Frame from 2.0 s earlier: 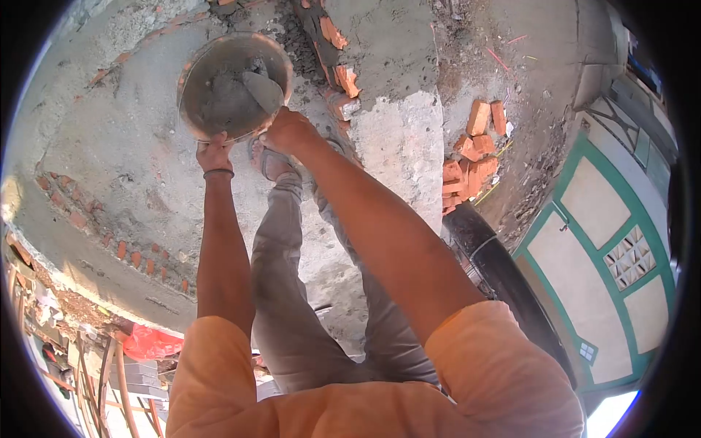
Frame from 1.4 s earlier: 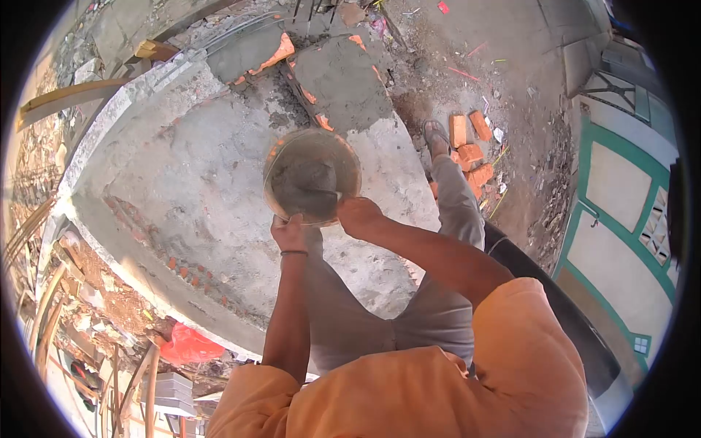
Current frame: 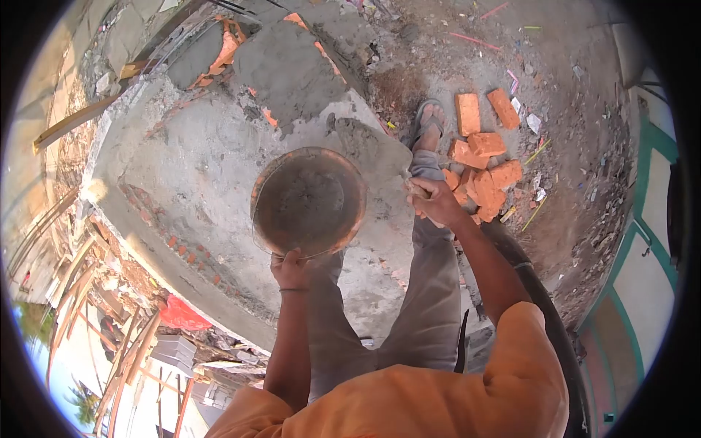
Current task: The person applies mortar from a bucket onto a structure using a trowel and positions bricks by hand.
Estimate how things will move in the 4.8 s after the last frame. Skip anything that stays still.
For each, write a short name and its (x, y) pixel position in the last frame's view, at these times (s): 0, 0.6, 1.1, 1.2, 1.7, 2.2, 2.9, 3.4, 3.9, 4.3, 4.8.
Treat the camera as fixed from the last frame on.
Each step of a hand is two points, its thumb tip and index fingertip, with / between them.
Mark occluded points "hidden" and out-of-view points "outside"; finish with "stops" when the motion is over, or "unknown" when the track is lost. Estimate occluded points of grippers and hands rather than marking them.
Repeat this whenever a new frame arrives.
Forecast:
round mortar bucket: (309, 204) (309, 221) (339, 193) (346, 185) (318, 209) (268, 234) (329, 156) (309, 140) (296, 202) (314, 207) (348, 170)
wooden-handled trowel: (389, 164) (369, 118) (370, 90) (369, 92) (349, 95) (346, 153) (350, 185) (386, 152) (347, 84) (383, 77) (367, 88)
left hand: (297, 251)/(290, 242) (298, 273)/(287, 264) (333, 260)/(322, 254) (341, 255)/(328, 248) (326, 275)/(315, 266) (293, 286)/(286, 279) (326, 209)/(325, 204) (313, 202)/(308, 196) (294, 262)/(285, 255) (311, 268)/(303, 261) (346, 240)/(336, 235)
right hand: (410, 198)/(404, 186) (364, 165)/(379, 146) (396, 106)/(391, 116) (396, 106)/(391, 117) (353, 124)/(357, 127) (362, 172)/(369, 171) (389, 197)/(388, 191) (417, 179)/(414, 165) (350, 118)/(357, 99) (392, 104)/(396, 104) (391, 96)/(388, 110)

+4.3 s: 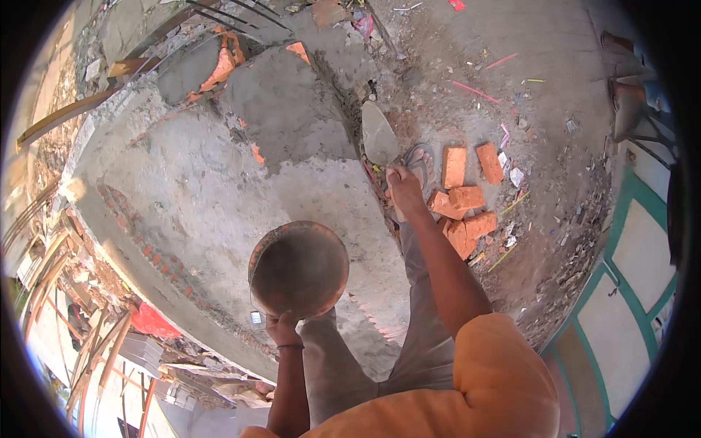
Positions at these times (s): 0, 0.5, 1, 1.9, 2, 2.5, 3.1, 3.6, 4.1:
round mortar bucket: (298, 270) (326, 247) (307, 267) (327, 261) (328, 262) (324, 271) (313, 276) (288, 319) (262, 333)
wooden-handled trowel: (380, 139) (361, 144) (329, 144) (345, 130) (357, 101) (370, 180) (380, 183) (316, 331) (257, 355)
left hand: (289, 313)/(282, 306) (323, 292)/(314, 285) (304, 309)/(296, 301) (336, 307)/(321, 299) (335, 309)/(321, 300) (321, 316)/(312, 310) (309, 322)/(299, 314) (278, 359)/(273, 354) (243, 365)/(237, 358)
right hand: (384, 171)/(387, 167) (384, 156)/(378, 169) (345, 169)/(354, 168) (373, 143)/(379, 147) (373, 118)/(375, 133) (383, 180)/(379, 196) (394, 195)/(395, 208) (357, 345)/(361, 338) (304, 371)/(306, 364)

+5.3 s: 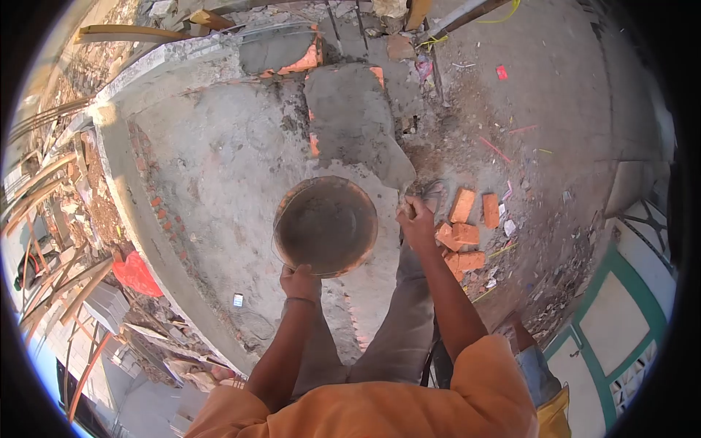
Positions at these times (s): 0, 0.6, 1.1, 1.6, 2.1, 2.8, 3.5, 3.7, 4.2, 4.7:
round mortar bucket: (325, 227) (275, 241) (341, 236) (325, 239) (328, 241) (323, 240) (149, 304) (138, 277) (186, 194) (206, 164)
wooden-handled trowel: (394, 168) (381, 108) (379, 108) (375, 98) (399, 100) (363, 166) (145, 314) (133, 277) (186, 212) (221, 160)
left hand: (307, 265)/(302, 257) (269, 283)/(262, 275) (325, 278)/(318, 268) (313, 280)/(307, 272) (315, 280)/(309, 274) (313, 282)/(306, 276) (150, 337)/(146, 334) (135, 313)/(132, 310) (151, 218)/(150, 215) (167, 174)/(169, 171)
right hand: (397, 211)/(403, 200) (384, 136)/(390, 134) (383, 130)/(381, 135) (380, 123)/(378, 129) (410, 114)/(402, 123) (387, 178)/(394, 182) (176, 340)/(180, 327) (166, 303)/(165, 289) (197, 244)/(201, 240) (214, 204)/(226, 195)

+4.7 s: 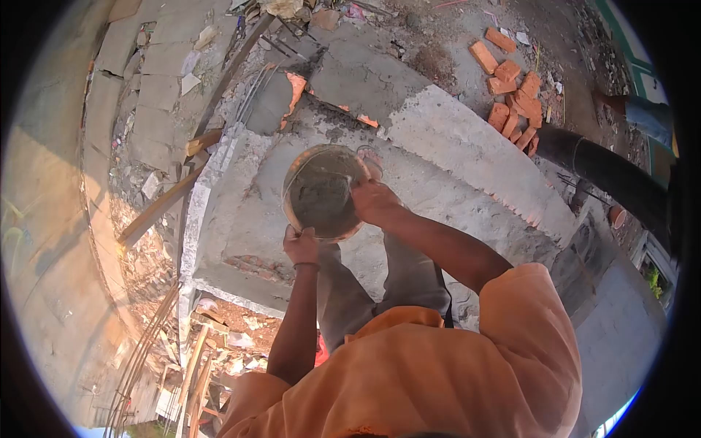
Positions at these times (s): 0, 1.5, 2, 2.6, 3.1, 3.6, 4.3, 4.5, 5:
round mortar bucket: (326, 193) (289, 225) (300, 189) (251, 235) (263, 236) (275, 222) (301, 244) (317, 234) (314, 226)
wooden-handled trowel: (334, 178) (355, 122) (306, 168) (266, 229) (270, 241) (281, 232) (324, 109) (337, 121) (320, 107)
left hand: (307, 229)/(306, 226) (288, 254)/(283, 251) (297, 221)/(292, 217) (239, 256)/(237, 257) (245, 252)/(242, 261) (261, 241)/(258, 246) (294, 273)/(292, 276) (309, 265)/(307, 265) (315, 256)/(311, 256)
right hand: (361, 207)/(361, 195) (367, 121)/(370, 128) (335, 191)/(327, 178) (295, 242)/(295, 235) (290, 254)/(296, 252) (299, 249)/(304, 248) (343, 101)/(344, 112) (355, 130)/(360, 136) (339, 125)/(343, 118)

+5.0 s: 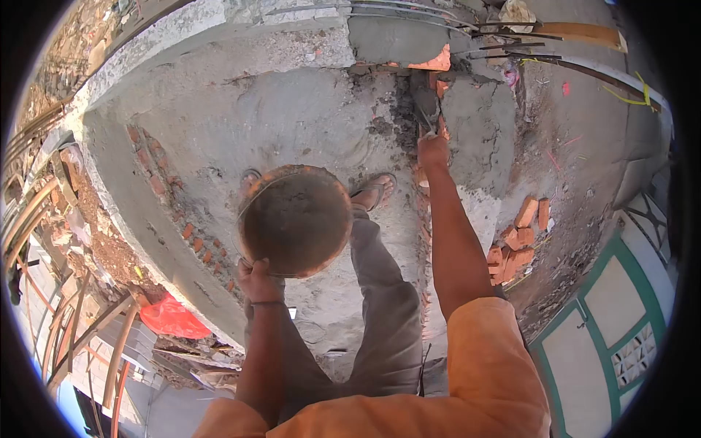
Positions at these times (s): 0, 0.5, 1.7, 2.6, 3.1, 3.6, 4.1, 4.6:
round mortar bucket: (295, 221) (263, 238) (318, 236) (306, 235) (258, 291) (281, 328) (342, 198) (273, 145)
wooden-handled trowel: (426, 106) (428, 101) (447, 139) (343, 249) (253, 252) (348, 258) (324, 224) (470, 139)
left hand: (265, 262)/(258, 255) (234, 272)/(227, 278) (275, 274)/(270, 272) (261, 263)/(259, 257) (164, 278)/(149, 290) (199, 315)/(180, 327) (259, 196)/(245, 197) (206, 173)/(197, 164)
right hand: (421, 143)/(429, 140) (440, 112)/(436, 118) (448, 159)/(442, 167) (362, 295)/(359, 296) (250, 311)/(268, 302) (314, 296)/(323, 289) (329, 264)/(316, 270) (452, 158)/(444, 161)

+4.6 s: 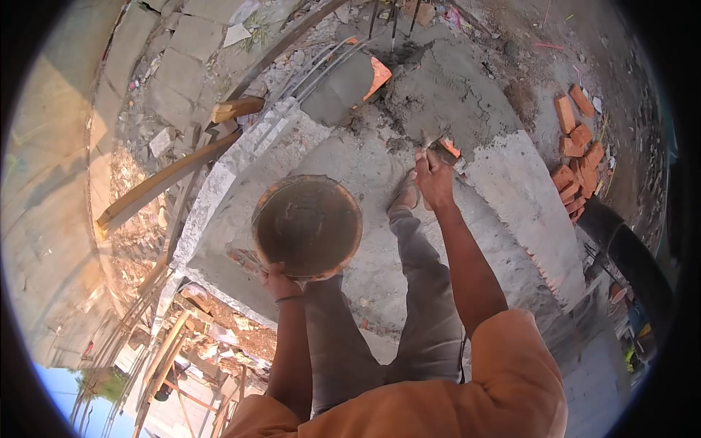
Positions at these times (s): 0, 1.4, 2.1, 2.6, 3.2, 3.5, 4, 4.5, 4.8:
round mortar bucket: (307, 228) (291, 235) (334, 183) (283, 239) (281, 399) (254, 418) outside (317, 274) (331, 188)
wooden-handled trowel: (422, 129) (343, 89) (350, 161) (313, 253) (319, 357) (284, 413) (305, 432) (312, 294) (382, 183)
left hand: (280, 263)/(273, 261) (262, 272)/(256, 263) (299, 228)/(292, 235) (230, 275)/(226, 293) (247, 403)/(237, 398) (208, 408)/(208, 411) outside (266, 295)/(257, 306) (301, 212)/(294, 217)
right hand: (417, 156)/(417, 160) (344, 112)/(348, 121) (374, 214)/(375, 198) (365, 290)/(359, 265) (353, 383)/(347, 369) (322, 431)/(324, 419) outside/(337, 428) (348, 323)/(343, 321) (411, 220)/(403, 212)

